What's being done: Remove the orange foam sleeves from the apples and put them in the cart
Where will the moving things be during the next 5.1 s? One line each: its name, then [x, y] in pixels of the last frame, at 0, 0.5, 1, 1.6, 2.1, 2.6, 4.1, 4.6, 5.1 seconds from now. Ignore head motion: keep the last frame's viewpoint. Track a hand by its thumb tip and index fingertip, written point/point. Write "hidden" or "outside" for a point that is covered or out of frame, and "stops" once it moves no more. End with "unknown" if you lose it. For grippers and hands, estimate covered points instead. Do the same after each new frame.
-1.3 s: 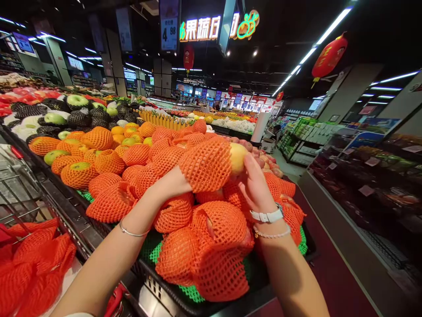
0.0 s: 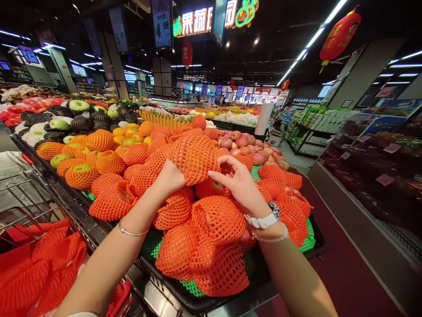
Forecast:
orange foam net sleeve: [194, 158] [191, 150] [217, 154] [214, 160] [221, 173] [221, 183] [222, 184] [226, 184] [213, 159]
yellowish apple: [198, 158] [195, 151] [219, 154] [217, 159] [222, 173] [220, 183] [221, 184] [224, 185] [211, 159]
left hand: [206, 169]/[200, 163] [201, 156]/[197, 147] unknown
right hand: [208, 172]/[216, 168] [221, 158]/[228, 150] [227, 156]/[225, 141] [206, 175]/[203, 154] [221, 177]/[232, 136] [227, 167]/[222, 167] [233, 162]/[217, 160] unknown

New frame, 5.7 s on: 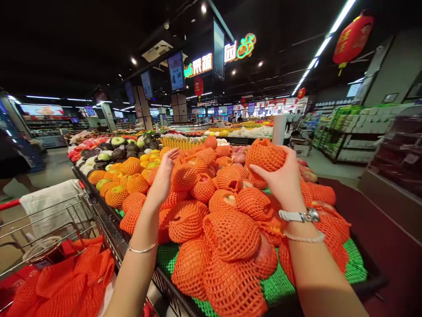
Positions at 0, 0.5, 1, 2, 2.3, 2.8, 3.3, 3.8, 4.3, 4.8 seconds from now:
orange foam net sleeve: [266, 158] [263, 173] [261, 184] hidden hidden hidden hidden hidden hidden hidden
orange foam net sleeve: hidden hidden hidden [94, 238] [128, 172] [219, 168] [215, 174] [221, 171] [222, 176] [228, 182]
left hand: [170, 158]/[182, 151] [185, 163]/[189, 162] [99, 215]/[114, 209] [83, 242]/[79, 245] [105, 182]/[103, 170] [201, 167]/[195, 160] [201, 172]/[206, 161] [202, 169]/[207, 166] [221, 189]/[220, 159] [228, 197]/[227, 164]

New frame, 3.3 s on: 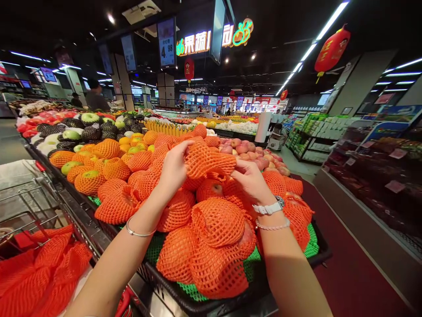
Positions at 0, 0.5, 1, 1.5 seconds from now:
orange foam net sleeve: [208, 162] [214, 159] [216, 165] [222, 171]
left hand: [192, 160]/[199, 148] [196, 156]/[202, 153] [216, 177]/[216, 146] [221, 186]/[222, 152]
right hand: [224, 170]/[214, 165] [231, 171]/[218, 157] [230, 174]/[221, 178] [217, 177]/[217, 179]

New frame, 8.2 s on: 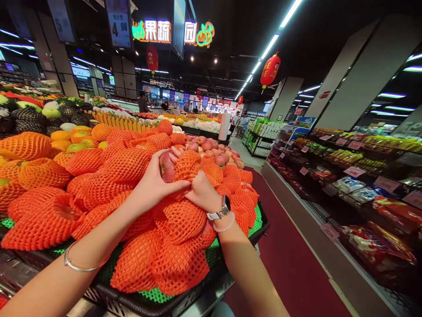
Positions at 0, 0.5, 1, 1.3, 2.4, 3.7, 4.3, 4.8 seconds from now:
orange foam net sleeve: [187, 168] [182, 173] [194, 169] [200, 166] [190, 169] [180, 175] [177, 173] [188, 173]
red apple: [173, 166] [175, 168] [183, 165] [191, 160] [190, 169] [180, 175] [177, 173] [188, 173]
left hand: [189, 180]/[170, 151] [171, 161]/[166, 152] [184, 183]/[170, 142] [194, 189]/[188, 176] [178, 172]/[172, 177] [175, 166]/[169, 160] [161, 148]/[148, 156] [191, 210]/[161, 139]
right hand: [180, 186]/[169, 177] [191, 171]/[192, 179] [181, 180]/[192, 155] [189, 171]/[200, 153] [185, 179]/[194, 163] [187, 188]/[183, 185] [188, 186]/[188, 187] [192, 180]/[192, 159]

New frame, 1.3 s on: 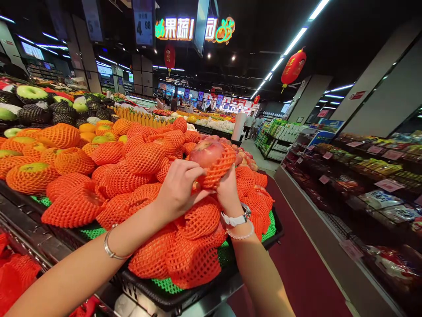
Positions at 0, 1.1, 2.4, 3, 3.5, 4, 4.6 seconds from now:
orange foam net sleeve: [218, 165] [206, 167] [197, 172] [194, 169] [206, 170] [206, 172] [202, 172]
red apple: [209, 158] [206, 167] [197, 172] [194, 169] [206, 170] [206, 172] [202, 172]
left hand: [211, 187]/[207, 174] [195, 169]/[189, 173] [195, 163]/[188, 157] [181, 144]/[168, 151] [207, 208]/[185, 135] [212, 192]/[196, 150] [198, 175]/[195, 155]
right hand: [206, 169]/[218, 151] [200, 176]/[211, 161] [201, 185]/[198, 183] [203, 183]/[203, 185] [209, 178]/[209, 157] [220, 171]/[219, 177] [225, 167]/[212, 151]

